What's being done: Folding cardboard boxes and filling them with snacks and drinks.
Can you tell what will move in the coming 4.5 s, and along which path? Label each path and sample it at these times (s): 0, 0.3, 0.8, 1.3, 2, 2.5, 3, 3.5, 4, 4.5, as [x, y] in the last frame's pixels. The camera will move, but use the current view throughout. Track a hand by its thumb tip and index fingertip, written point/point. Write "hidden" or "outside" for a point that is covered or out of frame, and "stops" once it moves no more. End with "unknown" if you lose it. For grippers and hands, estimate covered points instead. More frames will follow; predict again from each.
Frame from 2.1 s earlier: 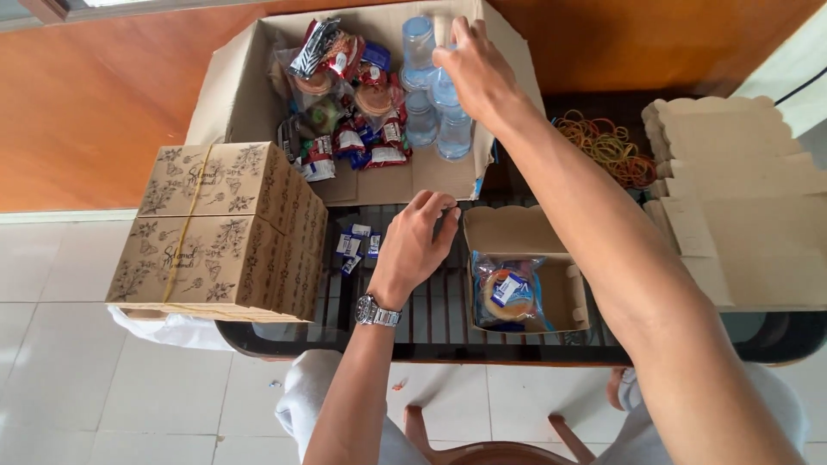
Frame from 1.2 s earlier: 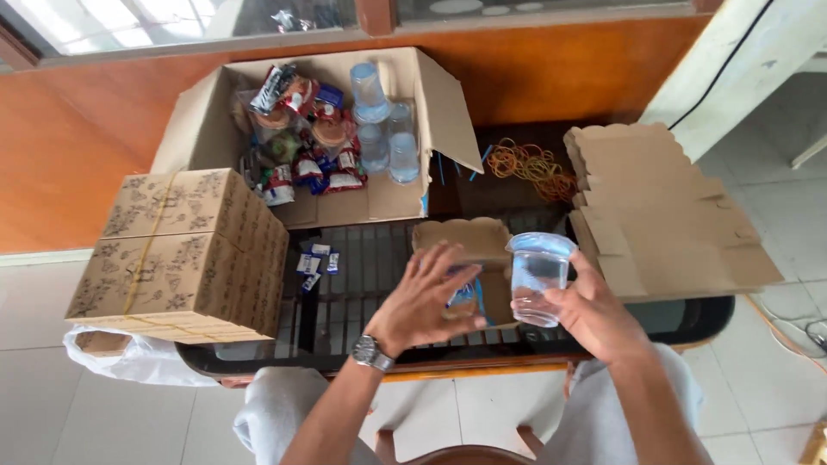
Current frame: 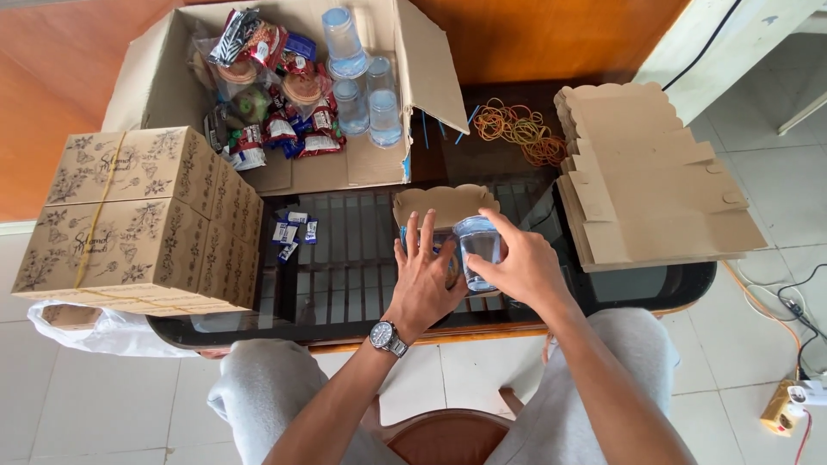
small blue and white candy packet: hidden hidden hidden hidden [432, 255] [429, 267] [421, 273] [415, 264] stops
left hand: [462, 282]/[453, 248] [459, 284]/[449, 248] [460, 281]/[445, 246] [460, 279]/[452, 237] [432, 267]/[424, 260] [414, 285]/[416, 254] [419, 290]/[418, 245] [405, 289]/[414, 243] [404, 266]/[401, 252] [411, 258]/[409, 238]
right hand: [470, 261]/[481, 214] [467, 263]/[481, 222] [463, 269]/[477, 233] [476, 262]/[486, 238] [442, 272]/[438, 261] [434, 279]/[433, 265] [426, 279]/[422, 269] [423, 278]/[423, 270] [461, 220]/[457, 213] [477, 154]/[469, 140]

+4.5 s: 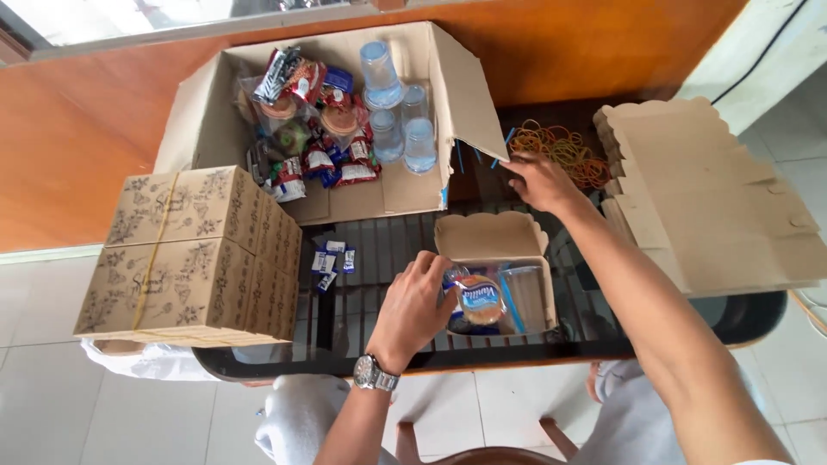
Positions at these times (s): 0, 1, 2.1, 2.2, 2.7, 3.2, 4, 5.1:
blue drinking straw: [503, 147] [514, 201] [512, 190] [488, 213] [490, 276] [493, 282] [488, 281] [496, 284]
left hand: [452, 292]/[450, 271] [447, 281]/[448, 262] [449, 268]/[452, 258] [455, 262]/[456, 240] [470, 276]/[477, 274] [460, 284]/[464, 280] [459, 282]/[457, 285] [436, 256]/[441, 228]
right hand: [514, 179]/[504, 164] [528, 190]/[526, 187] [532, 199]/[528, 192] [515, 222]/[505, 216] [509, 274]/[499, 273] [523, 281]/[523, 287] [514, 283]/[509, 281] [550, 245]/[552, 220]

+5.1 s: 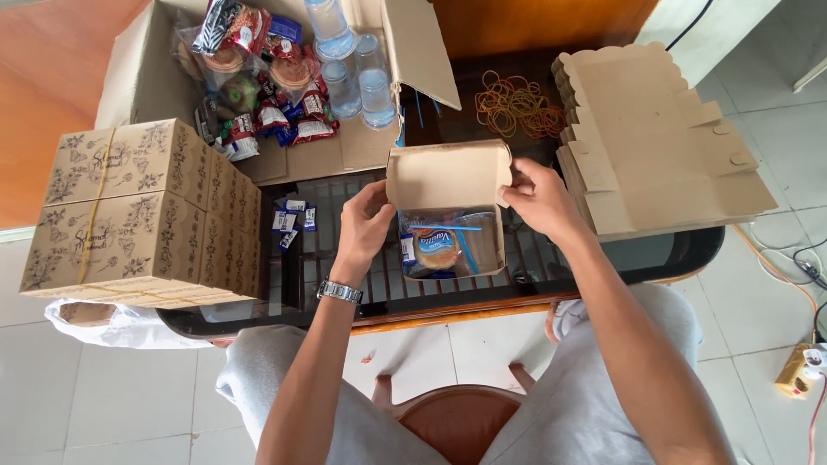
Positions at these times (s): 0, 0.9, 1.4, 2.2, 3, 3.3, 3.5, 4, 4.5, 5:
left hand: [390, 206]/[396, 178] [385, 214]/[392, 198] [386, 226]/[405, 204] [409, 242]/[410, 222] [411, 260]/[404, 229] [409, 257]/[400, 229] [409, 256]/[399, 229] [412, 260]/[401, 231] [410, 259]/[399, 238] [410, 261]/[399, 242]
right hand: [501, 190]/[505, 167] [501, 199]/[499, 199] [498, 215]/[495, 191] [504, 237]/[504, 209] [498, 245]/[504, 232] [500, 245]/[500, 235] [497, 244]/[500, 248] [495, 246]/[503, 254] [490, 249]/[504, 256] [491, 250]/[508, 259]

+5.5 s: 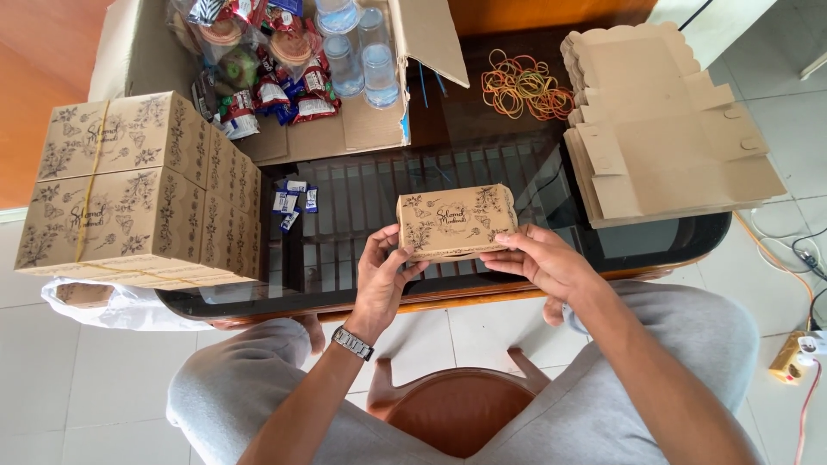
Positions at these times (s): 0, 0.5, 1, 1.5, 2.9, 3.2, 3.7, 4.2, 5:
left hand: [413, 246]/[399, 227] [410, 245]/[399, 228] [412, 248]/[400, 230] [414, 251]/[401, 233] [449, 234]/[445, 194] [454, 236]/[448, 196] [454, 237]/[424, 185] [418, 225]/[387, 191] [489, 254]/[491, 251]
right hand: [498, 237]/[511, 243] [499, 233]/[513, 245] [497, 237]/[512, 244] [495, 242]/[507, 245] [488, 221]/[501, 185] [491, 221]/[502, 186] [495, 218]/[502, 182] [498, 215]/[499, 185] [498, 210]/[496, 185]

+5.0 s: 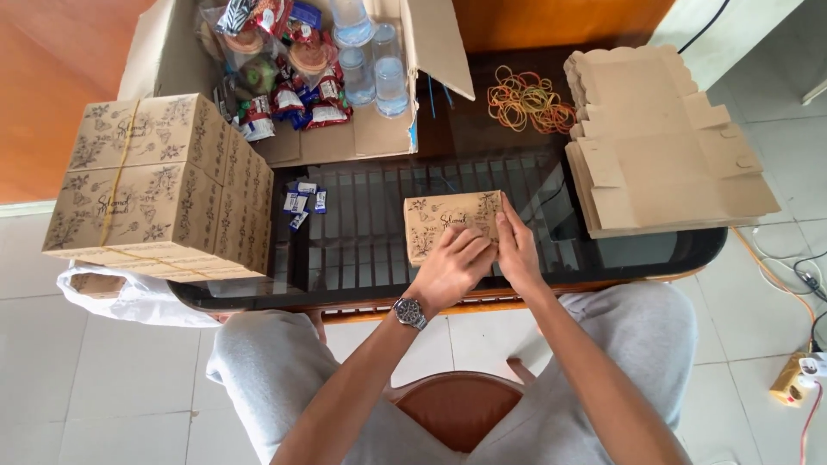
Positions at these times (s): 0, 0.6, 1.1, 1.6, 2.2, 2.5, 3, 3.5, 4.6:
left hand: [492, 256]/[494, 253] [448, 257]/[448, 256] [413, 257]/[417, 255] [404, 189]/[406, 196] [405, 209]/[404, 225] [407, 238]/[405, 254] [469, 243]/[470, 208] [481, 245]/[473, 203] [482, 244]/[475, 203]
right hand: [502, 215]/[501, 192] [500, 216]/[501, 192] [498, 215]/[502, 193] [495, 215]/[501, 195] [502, 216]/[507, 191] [501, 217]/[508, 192] [499, 208]/[504, 212] [504, 223]/[510, 234] [517, 106]/[518, 99]

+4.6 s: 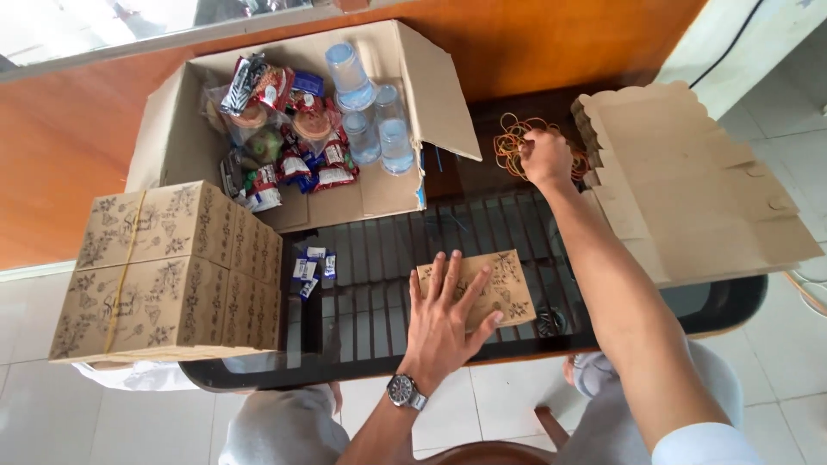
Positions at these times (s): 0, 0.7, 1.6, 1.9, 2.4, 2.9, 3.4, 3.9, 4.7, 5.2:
small floral-print cardboard snack box: [478, 292] [476, 291] [468, 292] [468, 292] [479, 287] [479, 281] [478, 280] [476, 277] [480, 275] [485, 278]
yellow rubber band: hidden [523, 143] [502, 292] [515, 329] hidden hidden hidden hidden hidden hidden
left hand: [499, 315]/[489, 269] [498, 315]/[488, 267] [494, 302]/[499, 301] [441, 332]/[432, 346] [488, 346]/[500, 252] [487, 318]/[522, 235] [487, 319]/[519, 236] [480, 325]/[513, 238] [489, 319]/[523, 241] [514, 284]/[509, 253]
right hand: [525, 149]/[525, 142] [526, 145]/[517, 143] [520, 294]/[512, 288] [648, 283]/[638, 312] [562, 284]/[541, 255] [544, 255]/[527, 248] [509, 290]/[526, 243] [496, 294]/[515, 246] [500, 291]/[517, 250] [507, 292]/[522, 248]

